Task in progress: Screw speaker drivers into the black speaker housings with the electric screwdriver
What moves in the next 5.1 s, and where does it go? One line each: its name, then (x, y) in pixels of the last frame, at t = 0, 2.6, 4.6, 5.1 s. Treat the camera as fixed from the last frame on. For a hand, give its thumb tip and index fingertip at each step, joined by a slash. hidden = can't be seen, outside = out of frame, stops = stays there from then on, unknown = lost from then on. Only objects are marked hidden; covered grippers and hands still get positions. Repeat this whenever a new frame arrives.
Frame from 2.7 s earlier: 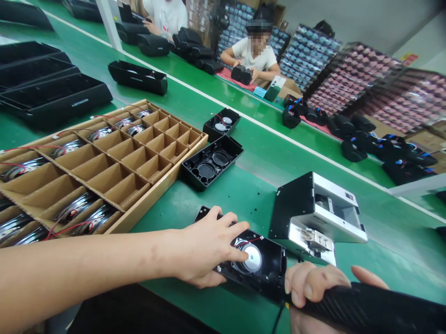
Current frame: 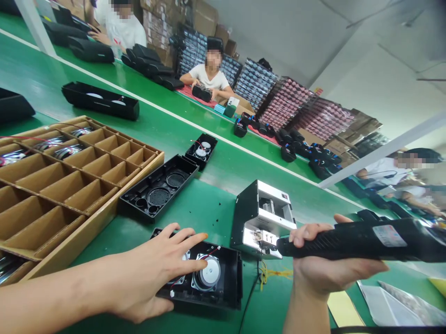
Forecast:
black electric screwdriver: (362, 241) (243, 277) (259, 282) (261, 281)
left hand: (167, 309)/(208, 265) (169, 305)/(205, 267) (179, 306)/(206, 272) (178, 306)/(206, 272)
right hand: (413, 282)/(331, 218) (260, 278)/(248, 237) (284, 307)/(250, 294) (289, 289)/(255, 281)

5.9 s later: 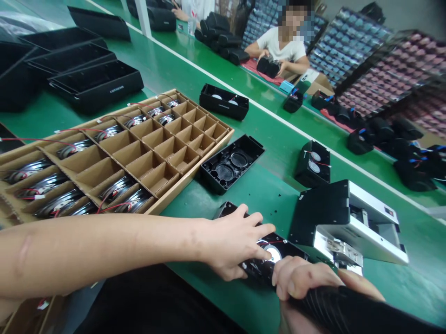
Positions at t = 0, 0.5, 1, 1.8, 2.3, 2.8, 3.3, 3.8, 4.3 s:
black electric screwdriver: (355, 311) (337, 284) outside outside outside outside hidden (445, 309) (373, 273)
left hand: (246, 275)/(268, 258) (248, 273)/(269, 259) (253, 251)/(251, 252) (235, 228)/(256, 248) (235, 229)/(258, 248) (234, 229)/(255, 247) (224, 255)/(261, 247) (218, 257)/(255, 248) (223, 258)/(255, 248)
right hand: (351, 279)/(306, 302) (358, 271)/(305, 268) unknown

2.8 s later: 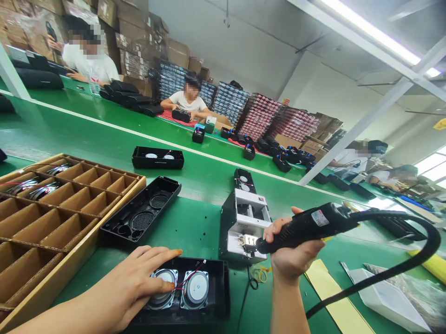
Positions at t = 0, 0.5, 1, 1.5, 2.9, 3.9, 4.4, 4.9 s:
black electric screwdriver: (307, 228) (330, 246) (214, 267) (212, 261) (255, 277) (302, 243) (223, 265) (154, 265)
left hand: (148, 283)/(174, 289) (134, 326)/(175, 285) (131, 333)/(173, 290) (135, 330)/(173, 289) (132, 330)/(174, 289) (130, 333)/(172, 283) outside/(171, 281) outside/(163, 288)
right hand: (330, 242)/(292, 210) (370, 269)/(308, 215) (242, 278)/(214, 234) (233, 257)/(201, 233) (289, 312)/(239, 236) (352, 267)/(296, 215) (233, 253)/(211, 271) (159, 285)/(158, 231)

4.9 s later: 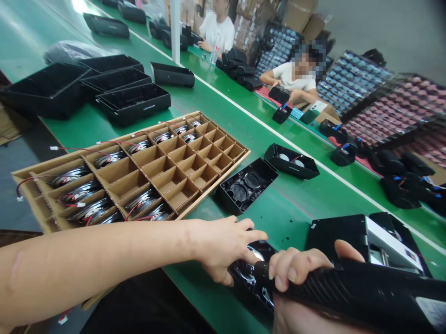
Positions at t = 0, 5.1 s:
left hand: (229, 285)/(255, 267) (151, 221)/(163, 219)

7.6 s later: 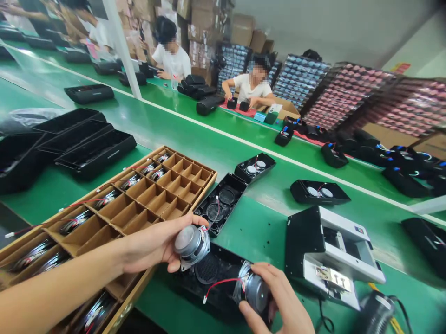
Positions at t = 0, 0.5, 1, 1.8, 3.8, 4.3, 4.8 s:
black electric screwdriver: (376, 314) (376, 314) (376, 314) (376, 314) (376, 314) (362, 331) outside
round silver speaker driver: (192, 245) (192, 236) (194, 242) (193, 248) (211, 269) hidden hidden
round silver speaker driver: (252, 289) (233, 277) (230, 274) hidden (247, 274) (271, 300) (271, 300)
left hand: (198, 220)/(206, 228) (198, 237)/(201, 234) (195, 245)/(206, 234) (179, 254)/(202, 233) (204, 278)/(213, 266) (219, 333)/(245, 292) (215, 290)/(249, 282)
right hand: (244, 302)/(250, 272) (237, 294)/(240, 268) (238, 290)/(240, 269) (218, 279)/(212, 279) (262, 330)/(250, 299) (358, 304)/(372, 325) outside

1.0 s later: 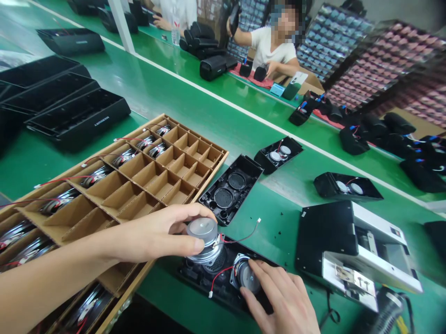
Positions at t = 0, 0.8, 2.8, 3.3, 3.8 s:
black electric screwdriver: (389, 314) (389, 314) (389, 314) (357, 315) outside
round silver speaker driver: (204, 239) (202, 244) (218, 259) hidden hidden
round silver speaker driver: (246, 276) hidden (272, 283) (304, 322) (304, 322)
left hand: (208, 246)/(218, 228) (185, 252)/(213, 227) (211, 268)/(221, 256) (228, 327)/(257, 288) (222, 281)/(262, 277)
right hand: (249, 285)/(252, 264) (228, 274)/(222, 274) outside/(265, 299) (365, 297)/(370, 314) outside

